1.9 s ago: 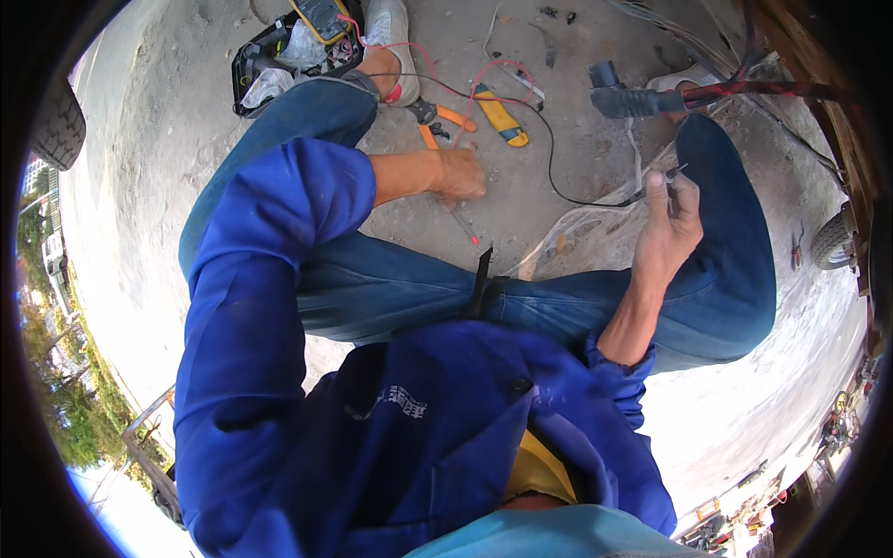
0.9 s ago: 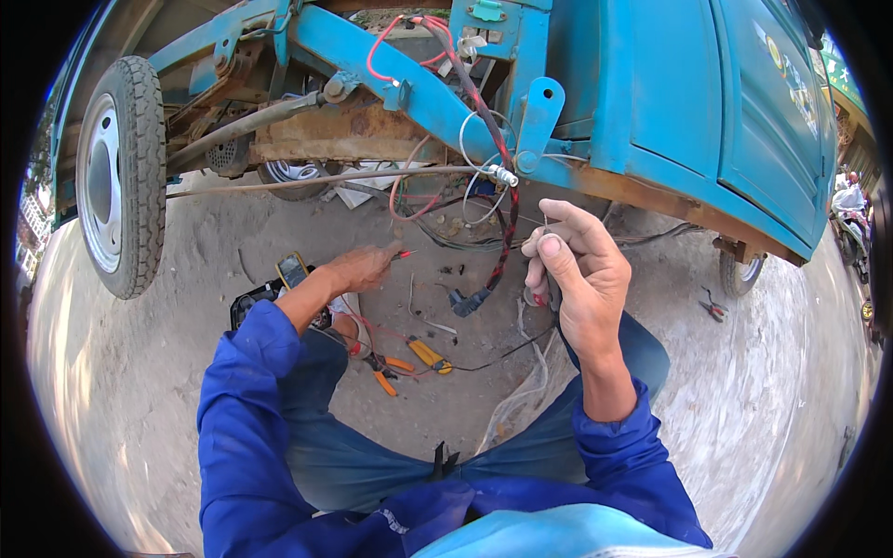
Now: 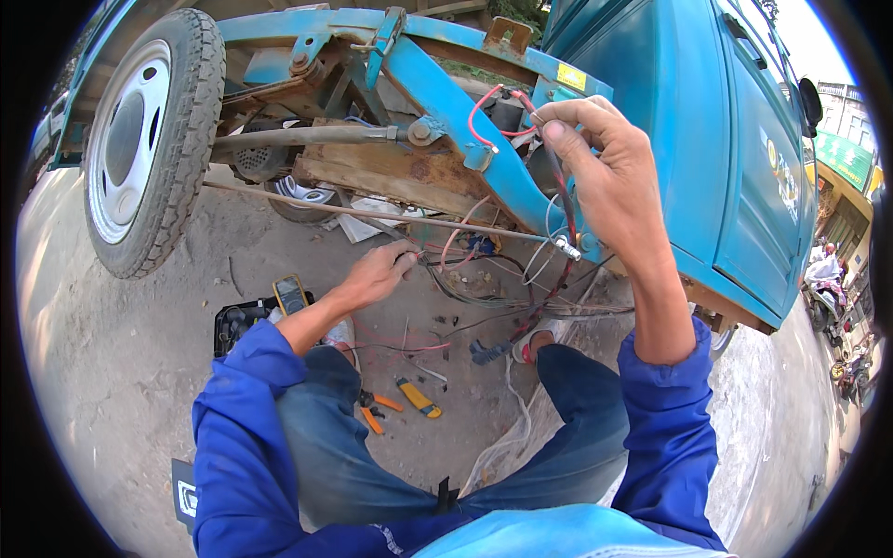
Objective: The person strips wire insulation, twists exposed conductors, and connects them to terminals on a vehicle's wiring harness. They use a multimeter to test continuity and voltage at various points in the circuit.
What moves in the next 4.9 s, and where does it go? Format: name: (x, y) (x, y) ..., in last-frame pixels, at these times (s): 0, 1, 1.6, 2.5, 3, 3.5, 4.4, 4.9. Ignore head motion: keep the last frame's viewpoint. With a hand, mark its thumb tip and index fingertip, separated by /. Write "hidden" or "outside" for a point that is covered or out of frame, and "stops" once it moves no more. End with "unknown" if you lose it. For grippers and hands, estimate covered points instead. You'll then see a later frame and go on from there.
multimeter probe with red lead: (400, 261) (399, 262) (381, 263) (395, 277) (402, 278) stops
multimeter probe with black lead: (558, 151) (529, 163) (554, 165) (572, 157) hidden hidden (579, 157) (577, 160)
left hand: (411, 257)/(412, 258) (410, 264)/(410, 261) (392, 264)/(394, 265) (403, 282)/(404, 274) (411, 281)/(414, 277) (416, 286)/(419, 279) (414, 282)/(414, 277) (415, 278)/(419, 276)
right hand: (552, 130)/(544, 119) (507, 159)/(499, 145) (521, 155)/(517, 143) (539, 149)/(557, 144) unknown

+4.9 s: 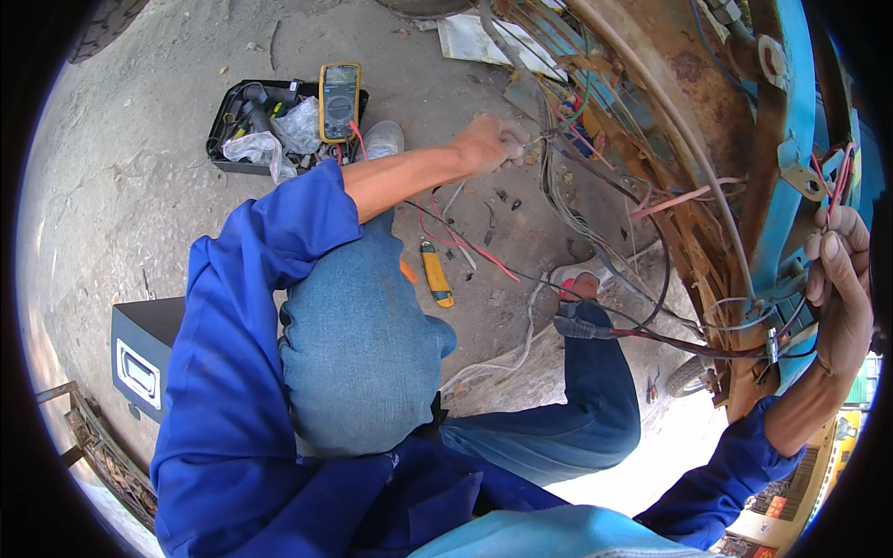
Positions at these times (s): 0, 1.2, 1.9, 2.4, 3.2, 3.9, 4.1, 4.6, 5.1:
multimeter probe with red lead: (508, 144) (499, 113) (494, 110) (492, 117) (475, 124) (483, 125) (486, 117) (491, 113) (488, 109)
left hand: (521, 149)/(524, 146) (531, 143)/(537, 139) (524, 142)/(541, 135) (513, 138)/(532, 130) (524, 133)/(526, 127) (531, 134)/(535, 124) (520, 136)/(532, 131) (521, 134)/(537, 128) (526, 138)/(541, 129)
right hand: (826, 230)/(817, 210) (821, 223)/(816, 220) (817, 232)/(807, 221) (832, 223)/(805, 205) (824, 223)/(807, 208) (820, 211)/(806, 206) stops

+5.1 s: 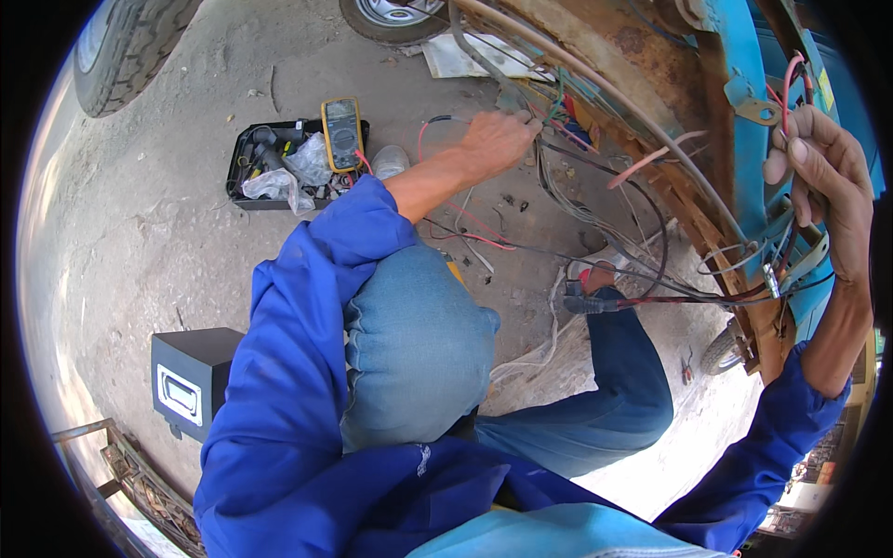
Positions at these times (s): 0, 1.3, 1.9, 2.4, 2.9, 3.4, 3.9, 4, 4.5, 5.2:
multimeter probe with red lead: (477, 120) (465, 166) (500, 291) (486, 281) (487, 270) (515, 267) (509, 254) (525, 268) (545, 297) (566, 265)
multimeter probe with black lead: (802, 170) (733, 436) (523, 325) (495, 335) (499, 339) (535, 324) (543, 331) (546, 334) (546, 332) (601, 338)
left hand: (516, 141)/(528, 130) (485, 180)/(477, 174) (510, 304)/(499, 293) (511, 292)/(496, 283) (517, 285)/(506, 275) (539, 269)/(533, 251) (544, 247)/(542, 245) (554, 272)/(550, 267) (553, 317)/(544, 309) (574, 286)/(567, 279)
right hand: (791, 132)/(780, 136) (722, 433)/(723, 417) (515, 349)/(518, 342) (483, 356)/(494, 348) (483, 361)/(495, 347) (511, 332)/(514, 329) (530, 324)/(515, 322) (541, 323)/(523, 322) (543, 323)/(519, 326) (610, 324)/(600, 308)

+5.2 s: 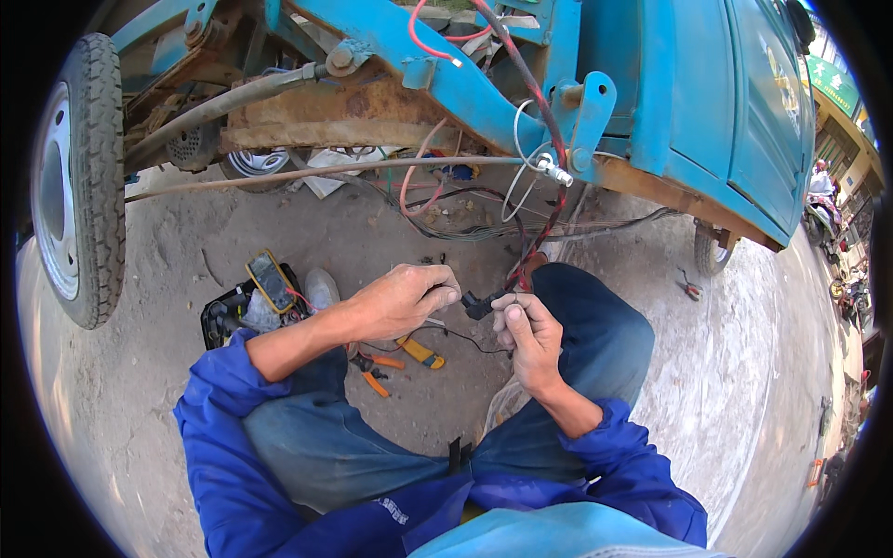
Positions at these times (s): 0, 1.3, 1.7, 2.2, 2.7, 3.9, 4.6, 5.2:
multimeter probe with red lead: (441, 287) (460, 317) (464, 325) (435, 286) (358, 234) (355, 250) (353, 230) (356, 231)
multimeter probe with black lead: (512, 324) (539, 300) (540, 303) (538, 305) (536, 315) (561, 335) (643, 176) (513, 70)
red and black cable with angled plug: (481, 306) (489, 337) (487, 338) (467, 305) stops
left hand: (455, 299)/(453, 297) (476, 347)/(472, 330) (480, 349)/(472, 334) (445, 296)/(446, 287) (375, 236)/(374, 231) (366, 212)/(370, 212) (366, 202)/(371, 205) (370, 204)/(375, 206)
right hand: (509, 308)/(497, 302) (534, 276)/(530, 271) (531, 280)/(528, 259) (533, 276)/(526, 267) (543, 294)/(524, 288) (562, 311)/(551, 300) (615, 148)/(605, 121) (482, 68)/(478, 53)

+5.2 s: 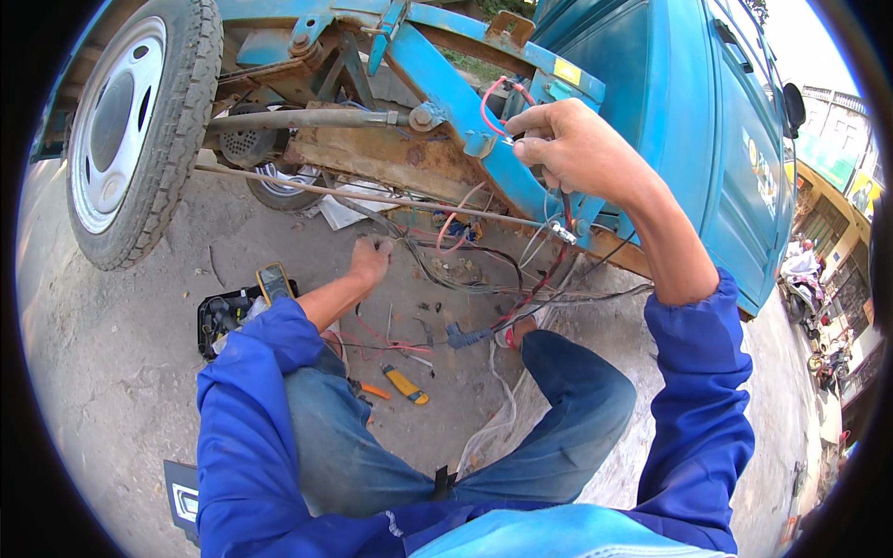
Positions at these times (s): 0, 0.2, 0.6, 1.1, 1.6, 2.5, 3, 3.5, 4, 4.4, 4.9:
multimeter probe with red lead: (370, 265) (372, 263) (371, 264) (371, 259) (372, 252) (377, 262) (376, 271) (409, 311) (420, 313) stops
multimeter probe with black lead: (544, 156) (543, 154) (543, 153) (542, 153) (541, 156) (563, 173) (560, 171) (456, 324) (451, 331) (458, 331) (462, 334)
left hand: (388, 244)/(391, 246) (389, 243)/(392, 246) (388, 243)/(391, 248) (387, 239)/(390, 241) (385, 228)/(390, 227) (390, 234)/(394, 232) (393, 246)/(397, 247) (428, 298)/(431, 299) (439, 308)/(440, 310) (445, 313)/(444, 315) (440, 311)/(437, 313)
right hand: (525, 152)/(521, 138) (517, 146)/(510, 137) (522, 148)/(516, 145) (519, 146)/(512, 145) (506, 141)/(504, 145) (508, 141)/(510, 149) (547, 184)/(544, 173) (451, 322)/(443, 308) (443, 321)/(447, 314) (451, 324)/(454, 322) (456, 329)/(457, 324)

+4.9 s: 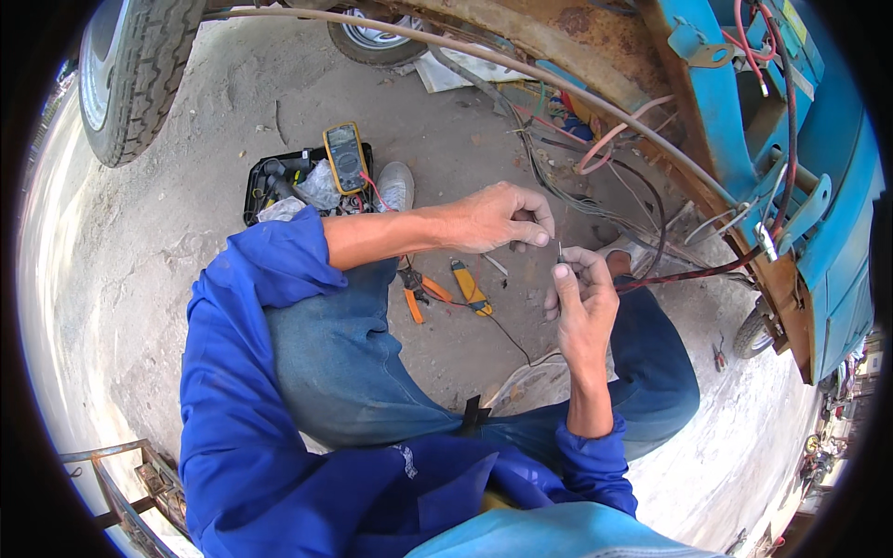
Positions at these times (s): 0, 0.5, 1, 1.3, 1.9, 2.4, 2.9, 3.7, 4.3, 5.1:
multimeter probe with red lead: (525, 229) (477, 172) (486, 164) (488, 159) (476, 152) (474, 143) (474, 144) (470, 140) stops
multimeter probe with black lead: (564, 276) (630, 341) (644, 344) (660, 353) (793, 345) (803, 134) (787, 132) (783, 118) (793, 127) hidden
left hand: (544, 235)/(539, 234) (506, 146)/(507, 146) (515, 136)/(516, 136) (515, 132)/(516, 130) (503, 125)/(502, 128) (493, 121)/(493, 122) stops
right hand: (558, 268)/(561, 259) (631, 326)/(635, 306) (646, 330)/(650, 311) (662, 337)/(666, 317) (788, 336)/(798, 318) (805, 130)/(790, 94) (783, 116)/(753, 85) (769, 101)/(750, 87) (767, 104)/(752, 91) (774, 89)/(755, 73)

